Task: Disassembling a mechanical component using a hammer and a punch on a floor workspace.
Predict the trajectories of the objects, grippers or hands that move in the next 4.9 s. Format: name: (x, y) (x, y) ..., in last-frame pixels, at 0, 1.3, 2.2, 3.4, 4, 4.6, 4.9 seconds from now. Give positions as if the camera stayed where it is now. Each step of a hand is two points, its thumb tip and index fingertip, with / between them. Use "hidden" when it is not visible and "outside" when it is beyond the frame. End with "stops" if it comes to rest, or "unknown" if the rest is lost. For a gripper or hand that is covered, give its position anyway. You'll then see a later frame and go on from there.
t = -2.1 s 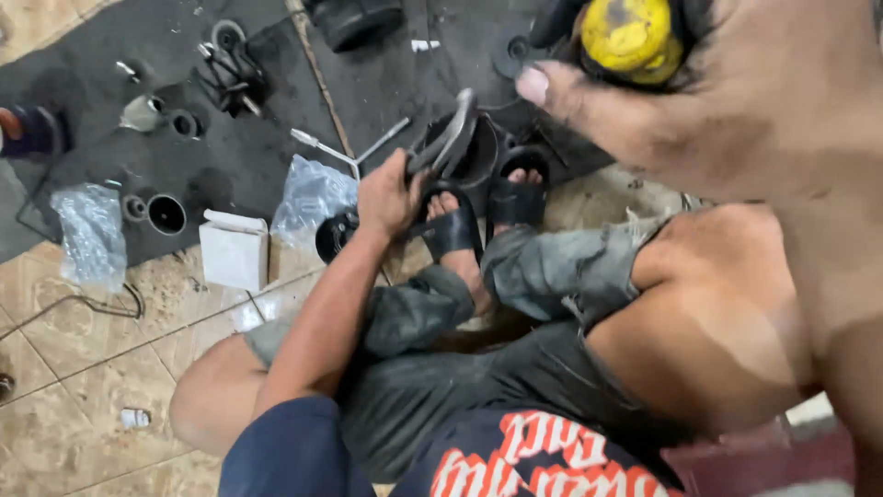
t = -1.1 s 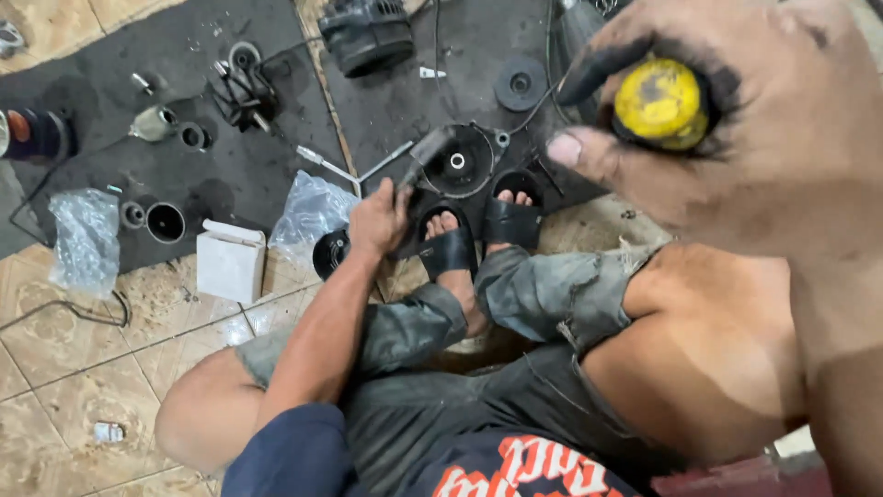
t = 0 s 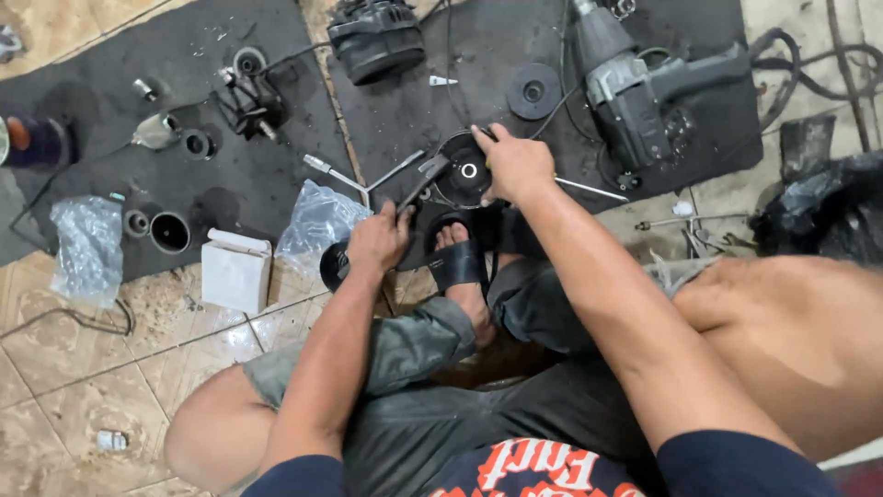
claw hammer: (419, 186) (445, 180) (456, 189) (444, 183) (424, 201) (424, 190) (444, 195)
yellow and black handled screwdriver (punch): (552, 178) (558, 176) (543, 170) (536, 161) (539, 171) stops
left hand: (410, 214)/(392, 227) (437, 201)/(417, 215) (436, 213)/(419, 213) (430, 213)/(409, 217) (407, 223)/(385, 226) (408, 217)/(388, 223) (421, 213)/(402, 211)
right hand: (490, 206)/(479, 133) (495, 187)/(492, 125) (492, 184)/(491, 125) (496, 177)/(490, 124) (490, 176)/(490, 123) stops

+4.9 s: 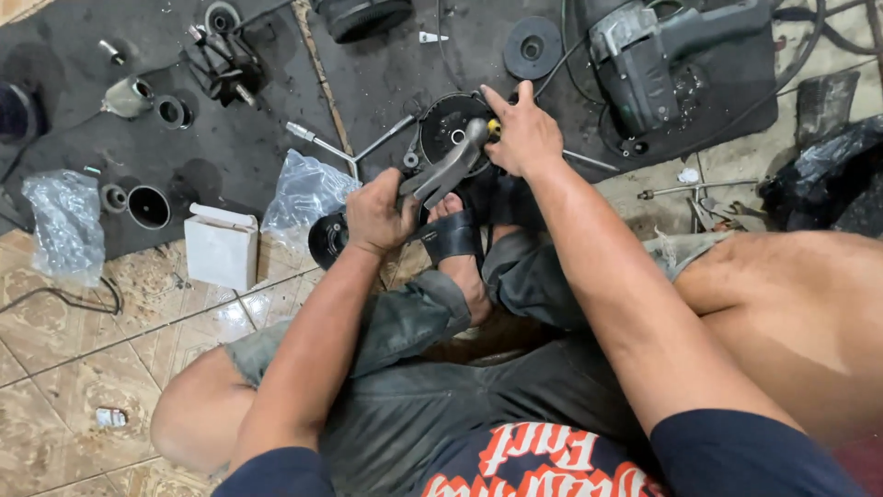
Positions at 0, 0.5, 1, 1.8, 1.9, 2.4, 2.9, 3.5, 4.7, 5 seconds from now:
claw hammer: (439, 175) (406, 157) (418, 194) (418, 194) (418, 194) (418, 194) (418, 194) (424, 185) (422, 181) (406, 153)
yellow and black handled screwdriver (punch): (544, 146) (533, 156) (545, 157) (551, 147) (549, 150) (534, 82) (528, 79) (518, 76) (498, 91) (488, 97)
left hand: (415, 195)/(395, 193) (401, 184)/(382, 201) (447, 216)/(439, 202) (473, 234)/(454, 202) (463, 226)/(447, 203) (478, 251)/(462, 227) (477, 229)/(459, 208) (422, 206)/(401, 189) (418, 210)/(409, 210) (405, 198)/(397, 185)
right hand: (489, 148)/(488, 92) (484, 156)/(486, 100) (492, 151)/(488, 96) (518, 138)/(503, 96) (517, 138)/(503, 94) (513, 91)/(529, 85) unknown

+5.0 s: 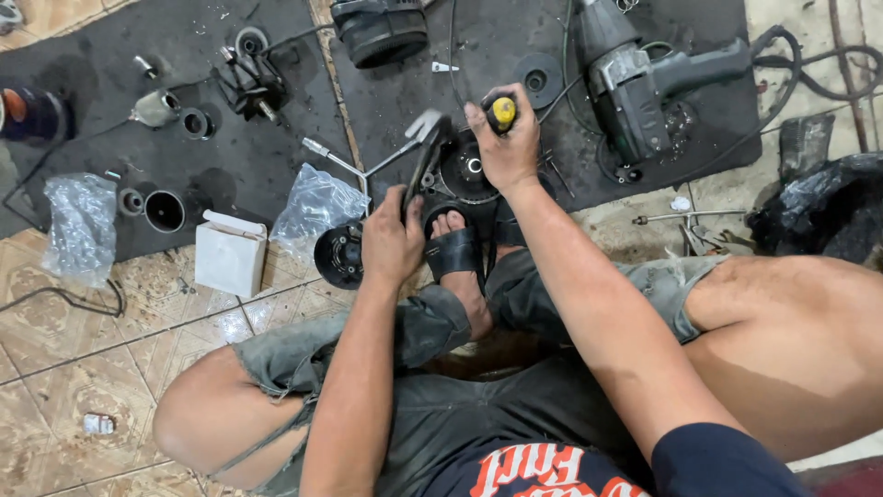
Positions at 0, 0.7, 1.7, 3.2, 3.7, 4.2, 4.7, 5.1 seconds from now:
claw hammer: (419, 163) (455, 146) (478, 135) (456, 166) (450, 185) (497, 201) (390, 158) (445, 186)
yellow and black handled screwdriver (punch): (501, 113) (498, 124) (486, 145) (473, 143) (483, 134) (493, 125) (516, 125) (528, 131)
left hand: (415, 207)/(408, 195) (448, 192)/(428, 180) (463, 187)/(429, 201) (445, 217)/(424, 211) (428, 240)/(408, 229) (450, 221)/(437, 198) (399, 206)/(383, 221) (437, 208)/(424, 221)
right hand: (469, 115)/(492, 104) (475, 135)/(480, 127) (463, 154)/(467, 144) (441, 137)/(460, 138) (473, 160)/(482, 157) (460, 161)/(478, 147) (480, 125)/(496, 125) (515, 150)/(532, 126)

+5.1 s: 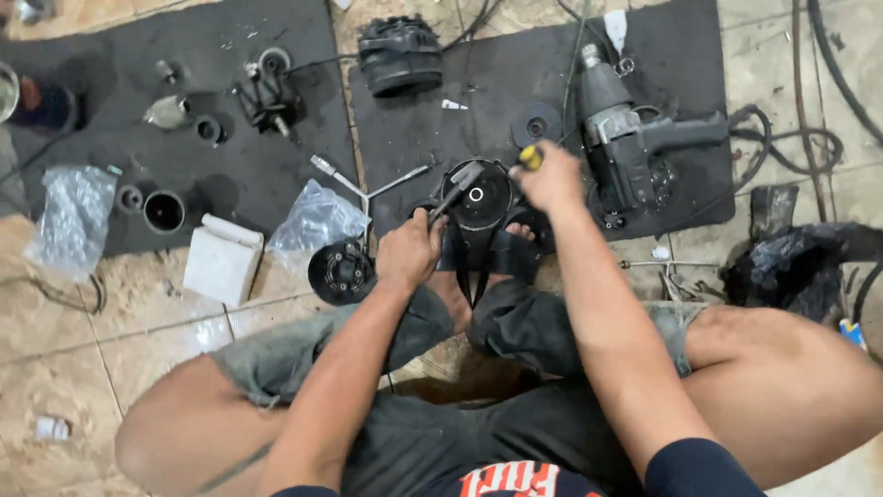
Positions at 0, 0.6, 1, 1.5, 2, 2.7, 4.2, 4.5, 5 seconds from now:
claw hammer: (447, 200) (469, 200) (456, 207) (458, 216) (468, 205) (471, 187) (451, 191) (437, 181) (428, 176)
yellow and black handled screwdriver (punch): (528, 160) (521, 196) (520, 186) (519, 180) (524, 173) (520, 167) (520, 170) (525, 165) (521, 148)
left hand: (437, 221)/(423, 232) (445, 218)/(422, 204) (433, 214)/(413, 203) (440, 209)/(433, 191) (453, 206)/(440, 195) (435, 206)/(417, 203) (426, 198)/(418, 188) (417, 197)/(398, 200) (403, 197)/(386, 192)
right hand: (515, 175)/(532, 156) (512, 201)/(520, 186) (514, 195)/(524, 179) (521, 192)/(523, 180) (526, 193)/(527, 168) (517, 187)/(521, 167) (518, 187)/(525, 167) (518, 179)/(531, 159) (516, 170)/(526, 152)

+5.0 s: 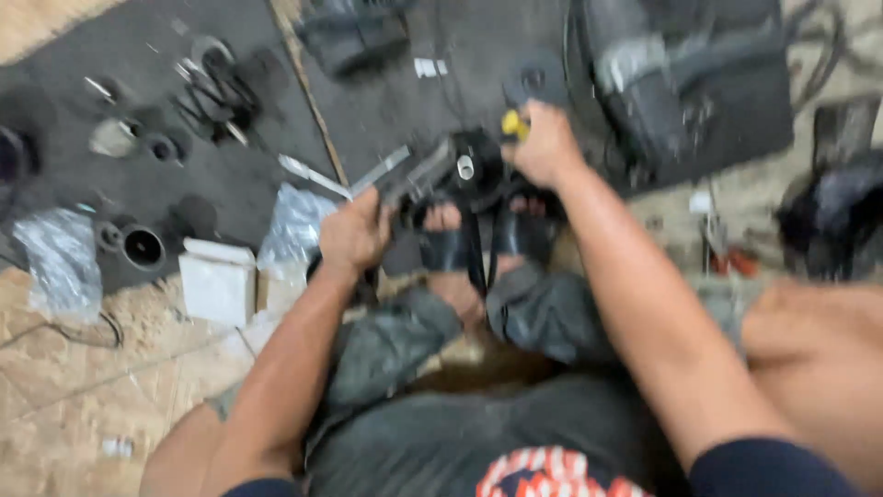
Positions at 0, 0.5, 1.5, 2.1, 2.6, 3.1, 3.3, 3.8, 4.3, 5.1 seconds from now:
claw hammer: (414, 179) (437, 187) (467, 229) (441, 191) (409, 171) (431, 185) (424, 189) (409, 202) (427, 191) (427, 183)
left hand: (390, 208)/(371, 206) (410, 215)/(394, 214) (436, 223)/(419, 210) (418, 210)/(391, 204) (384, 187)/(363, 196) (388, 181)/(379, 197) (386, 183)/(377, 196) (379, 195)/(364, 210) (387, 186)/(373, 195) (393, 182)/(385, 190)

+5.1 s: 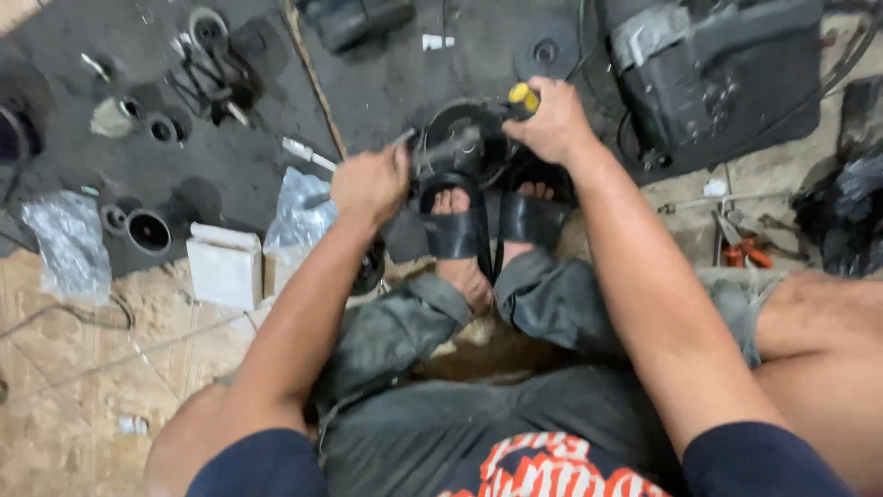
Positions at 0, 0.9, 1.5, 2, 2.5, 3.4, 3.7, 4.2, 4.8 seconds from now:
claw hammer: (435, 152) (223, 274) (184, 259) (202, 258) (205, 254) (434, 152) (518, 168) (501, 171) (400, 161)
yellow and black handled screwdriver (punch): (521, 101) (538, 62) (531, 79) (535, 73) (522, 91) (508, 103) (510, 113) (504, 102) (495, 130)
left hand: (400, 150)/(392, 159) (191, 332)/(276, 348) (182, 308)/(251, 320) (196, 310)/(261, 322) (199, 306)/(264, 317) (421, 193)/(382, 193) (442, 205)/(404, 207) (427, 227)/(410, 213) (392, 221)/(368, 236)
right hand: (508, 121)/(524, 99) (512, 83)/(525, 52) (494, 78)/(503, 68) (501, 75)/(507, 65) (486, 92)/(491, 83) (474, 107)/(487, 103) (476, 112)/(490, 109) (466, 109)/(487, 109) (465, 147)/(475, 132)

